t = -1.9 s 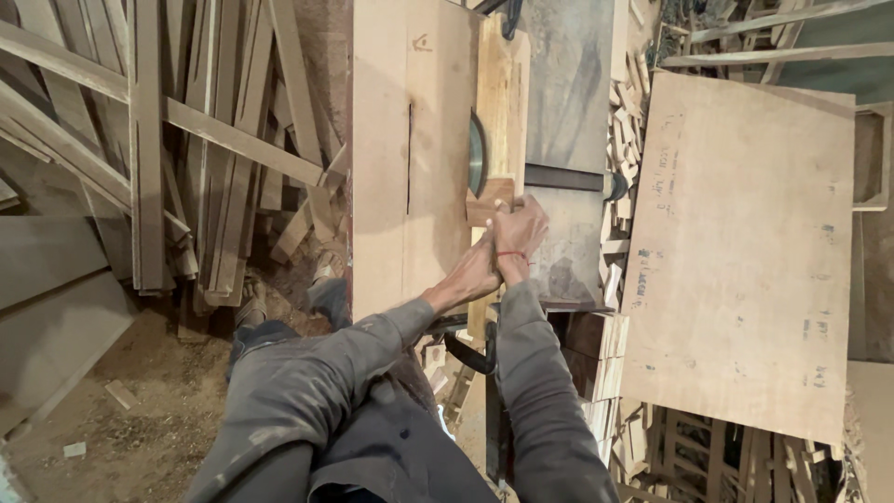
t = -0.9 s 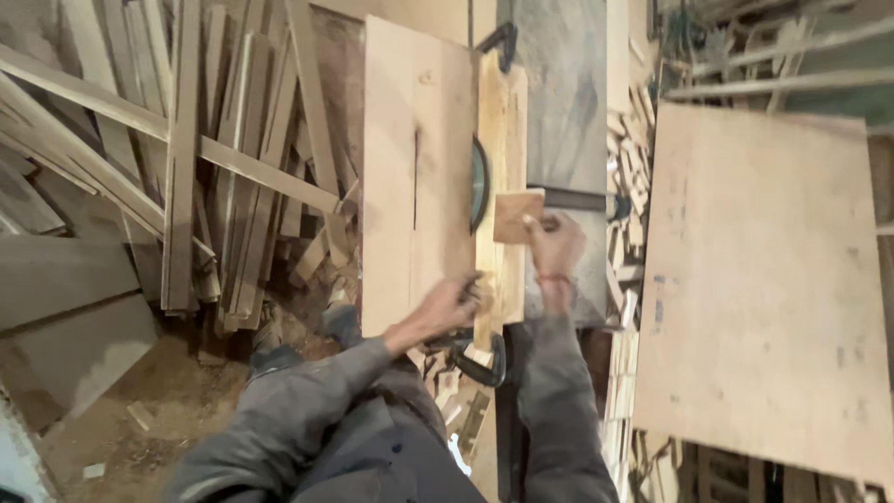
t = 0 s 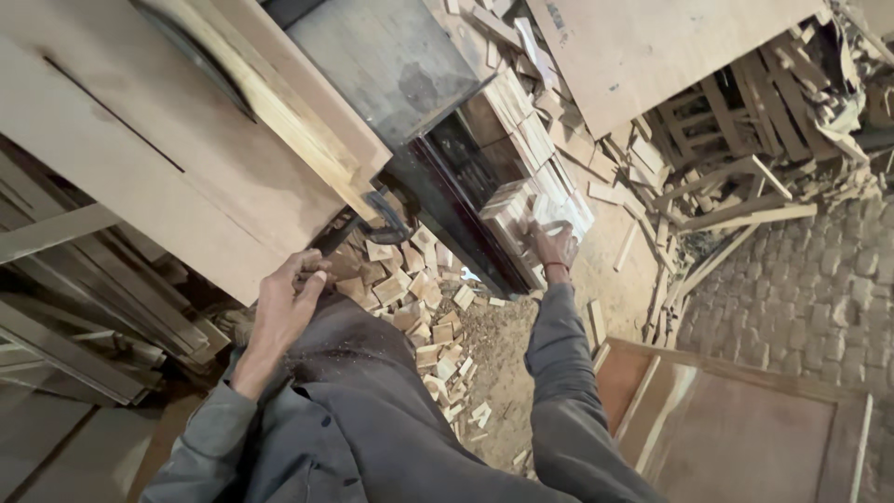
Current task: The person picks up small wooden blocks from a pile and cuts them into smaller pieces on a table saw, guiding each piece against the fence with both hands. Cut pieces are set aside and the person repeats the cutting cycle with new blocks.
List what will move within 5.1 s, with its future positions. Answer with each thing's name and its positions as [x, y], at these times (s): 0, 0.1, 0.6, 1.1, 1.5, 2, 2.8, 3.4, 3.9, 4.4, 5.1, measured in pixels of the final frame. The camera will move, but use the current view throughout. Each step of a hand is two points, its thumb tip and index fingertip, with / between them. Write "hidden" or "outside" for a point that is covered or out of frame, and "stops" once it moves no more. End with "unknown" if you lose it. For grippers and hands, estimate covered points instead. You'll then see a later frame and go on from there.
brown wooden block with pale edges: [550, 219] [552, 216] [400, 223] [323, 157] [306, 136] [307, 130] [271, 97] [263, 89] [260, 80] [246, 66] [233, 56]
left hand: [319, 275]/[317, 251] [313, 275]/[312, 254] [377, 242]/[379, 234] [311, 195]/[292, 174] [328, 172]/[297, 136] [337, 175]/[304, 140] [316, 141]/[267, 99] [333, 145]/[283, 104] [331, 142]/[281, 102] [322, 130]/[266, 84] [310, 117]/[251, 62]
right hand: [531, 220]/[568, 218] [532, 214]/[561, 214] [441, 213]/[397, 202] [337, 154]/[347, 138] [319, 137]/[331, 127] [321, 127]/[332, 124] [288, 92]/[300, 88] [276, 79]/[290, 76] [274, 72]/[290, 67] [264, 54]/[275, 51] [250, 43]/[263, 37]

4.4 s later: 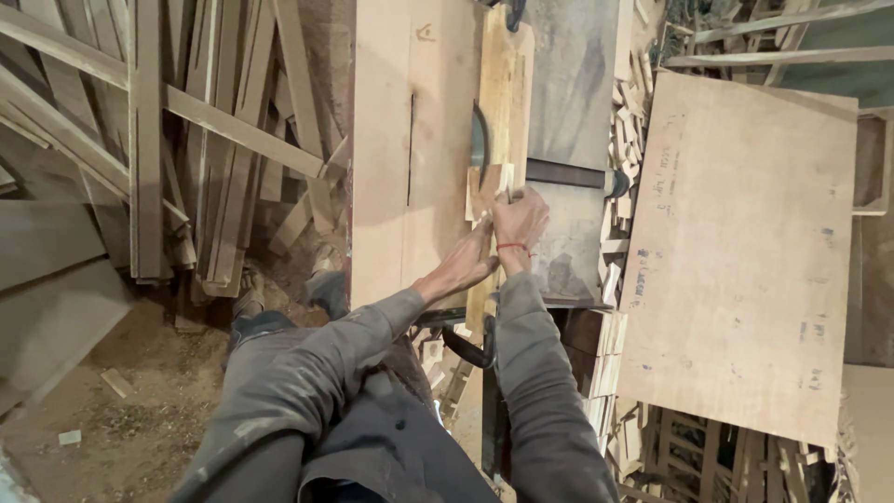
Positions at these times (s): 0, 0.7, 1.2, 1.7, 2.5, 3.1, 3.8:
brown wooden block with pale edges: [489, 190] [490, 182] [492, 172] [492, 147] [462, 189] [470, 308] [485, 251]
left hand: [496, 259]/[489, 207] [503, 250]/[500, 195] [496, 256]/[504, 206] [441, 294]/[450, 269] [431, 207]/[437, 195] [446, 307]/[450, 298] [473, 290]/[480, 243]
right hand: [504, 193]/[510, 196] [503, 182]/[512, 185] [504, 169]/[513, 174] [506, 131]/[516, 135] [501, 322]/[516, 303] [479, 346]/[483, 332] [501, 259]/[505, 259]

